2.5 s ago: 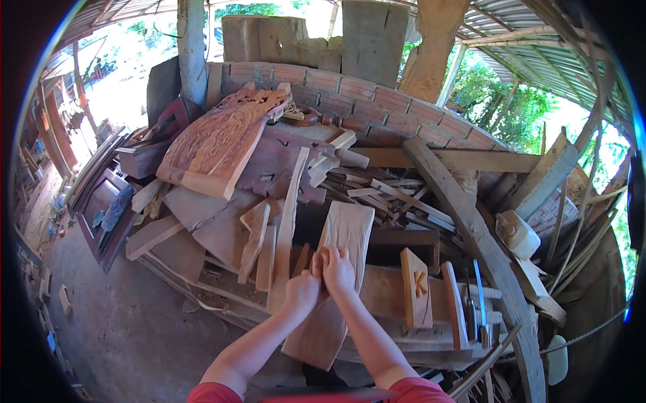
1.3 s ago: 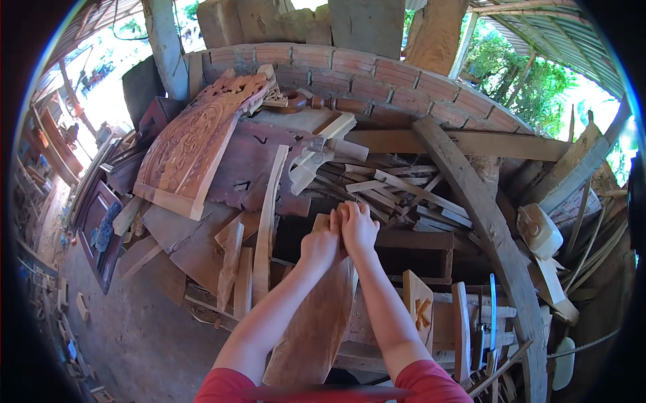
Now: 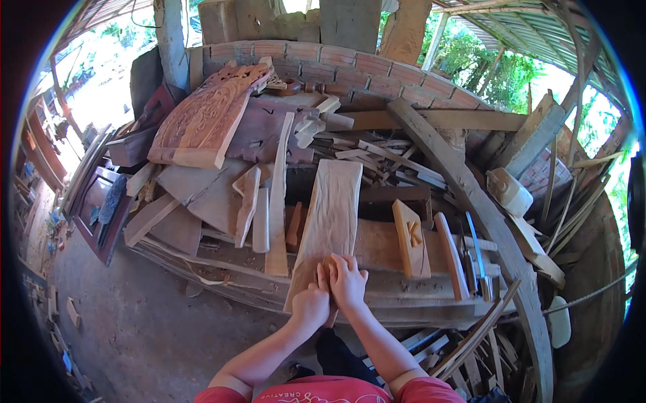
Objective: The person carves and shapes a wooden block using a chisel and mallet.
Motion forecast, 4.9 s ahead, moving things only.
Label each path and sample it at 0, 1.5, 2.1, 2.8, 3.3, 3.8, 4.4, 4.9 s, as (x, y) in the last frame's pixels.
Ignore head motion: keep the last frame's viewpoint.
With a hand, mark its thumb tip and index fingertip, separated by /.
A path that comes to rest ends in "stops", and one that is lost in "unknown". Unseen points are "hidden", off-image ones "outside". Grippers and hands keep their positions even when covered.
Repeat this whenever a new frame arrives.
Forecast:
small sanding block: (327, 274) (330, 301) (347, 183) (330, 214) (311, 307) (323, 208) (321, 183) (296, 300)
left hand: (335, 303)/(315, 272) (324, 324)/(317, 299) (349, 209)/(335, 177) (334, 246)/(316, 215) (318, 335)/(300, 300) (332, 235)/(312, 204) (329, 203)/(312, 172) (303, 325)/(285, 290)
right hand: (332, 267)/(334, 256) (333, 296)/(340, 286) (349, 175)/(353, 171) (330, 209)/(334, 202) (315, 299)/(324, 282) (326, 201)/(330, 192) (324, 171)/(328, 168) (300, 290)/(305, 279)

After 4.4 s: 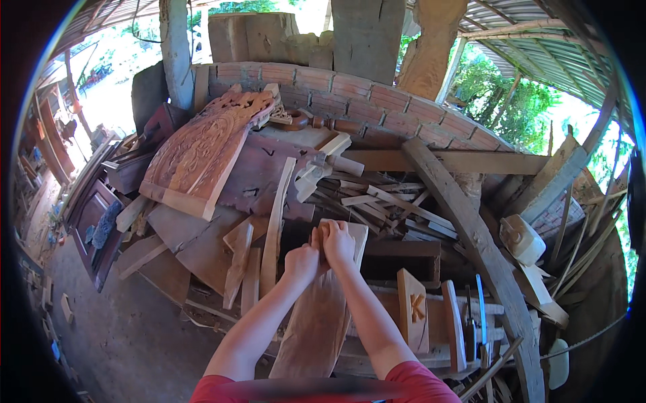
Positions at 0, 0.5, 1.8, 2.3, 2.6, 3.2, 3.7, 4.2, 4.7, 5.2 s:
small sanding block: (320, 240) (285, 362) (325, 239) (305, 372) (313, 363) (351, 232) (343, 279) (318, 372) (329, 290) (334, 227)
left hand: (328, 263)/(311, 228) (291, 383)/(274, 352) (332, 265)/(317, 227) (310, 394)/(294, 364) (319, 389)/(303, 356) (359, 252)/(341, 219) (348, 305)/(331, 270) (325, 394)/(305, 363) (340, 318)/(318, 281) (342, 246)/(324, 213)
right hand: (325, 227)/(329, 222) (290, 354)/(295, 345) (333, 227)/(336, 222) (312, 367)/(316, 358) (320, 358)/(324, 348) (355, 216)/(357, 211) (347, 265)/(351, 259) (322, 364)/(326, 354) (334, 280)/(336, 270) (338, 214)/(340, 210)

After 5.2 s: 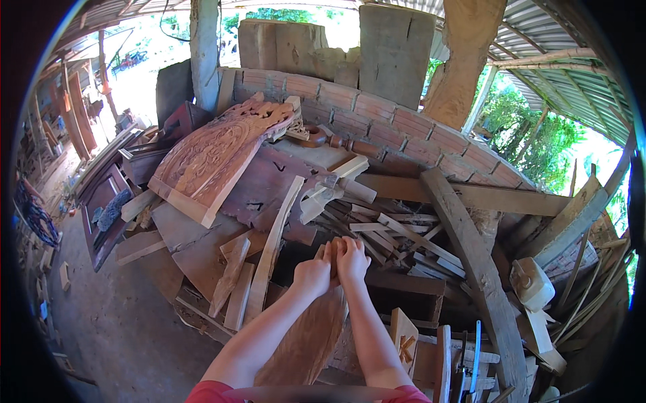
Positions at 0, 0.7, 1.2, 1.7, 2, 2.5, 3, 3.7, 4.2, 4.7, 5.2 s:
small sanding block: (334, 257) (273, 389) (287, 345) (327, 247) (309, 285) (262, 388) (288, 348) (337, 262) (295, 382) (304, 376) (356, 256)
left hand: (339, 277)/(325, 241) (282, 402)/(269, 370) (295, 370)/(281, 332) (331, 273)/(319, 238) (314, 313)/(304, 275) (271, 402)/(261, 373) (294, 377)/(281, 338) (340, 289)/(329, 251) (303, 402)/(290, 368) (308, 399)/(299, 364) (360, 279)/(348, 242)
right hand: (340, 244)/(344, 240) (282, 378)/(289, 370) (298, 335)/(304, 327) (335, 237)/(339, 233) (319, 276)/(324, 271) (273, 379)/(280, 372) (299, 339)/(305, 332) (344, 251)/(349, 246) (306, 371)/(313, 363) (314, 365)/(321, 357) (363, 242)/(366, 239)

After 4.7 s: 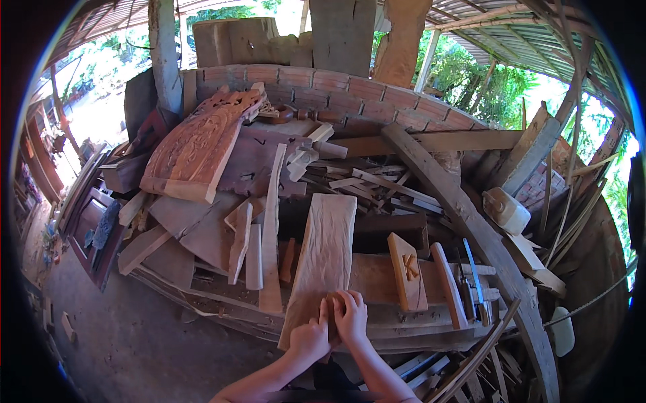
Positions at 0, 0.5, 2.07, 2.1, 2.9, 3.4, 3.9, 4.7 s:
small sanding block: (331, 310) (344, 197) (216, 229) stops
short brown wooden stick: (288, 260) (288, 260) (288, 260) (288, 260) (288, 260) (288, 260) (288, 260) (408, 274)
left hand: (340, 340)/(322, 305) (352, 218)/(334, 190) (228, 243)/(209, 227) (229, 244)/(210, 228) (233, 237)/(229, 238) (263, 248)/(255, 238) (279, 260)/(277, 260) (409, 286)/(404, 268)
right hand: (335, 302)/(340, 292) (346, 188)/(348, 186) (423, 305)/(428, 295) (426, 304)/(431, 294) (434, 288)/(437, 279) (437, 284)/(439, 276) (445, 283)/(446, 276) (469, 303)/(474, 298)

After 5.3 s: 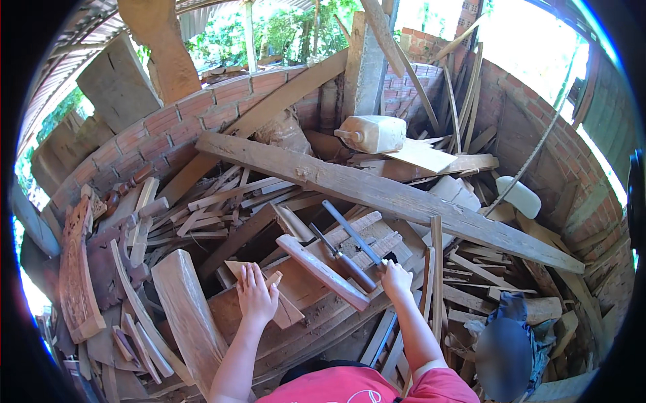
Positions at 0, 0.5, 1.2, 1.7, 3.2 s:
short brown wooden stick: (272, 281) (273, 282) (274, 280) (277, 282) (251, 298)
long metal file: (352, 233) (332, 205) (291, 223) (277, 239) (284, 252)
left hand: (273, 286)/(253, 265) (276, 286)/(267, 277) (276, 285)/(267, 275) (280, 283)/(270, 273) (294, 285)/(296, 278)
right hand: (377, 273)/(391, 264) (357, 257)/(362, 249) (318, 276)/(309, 283) (309, 291)/(305, 296) (304, 307)/(305, 314)

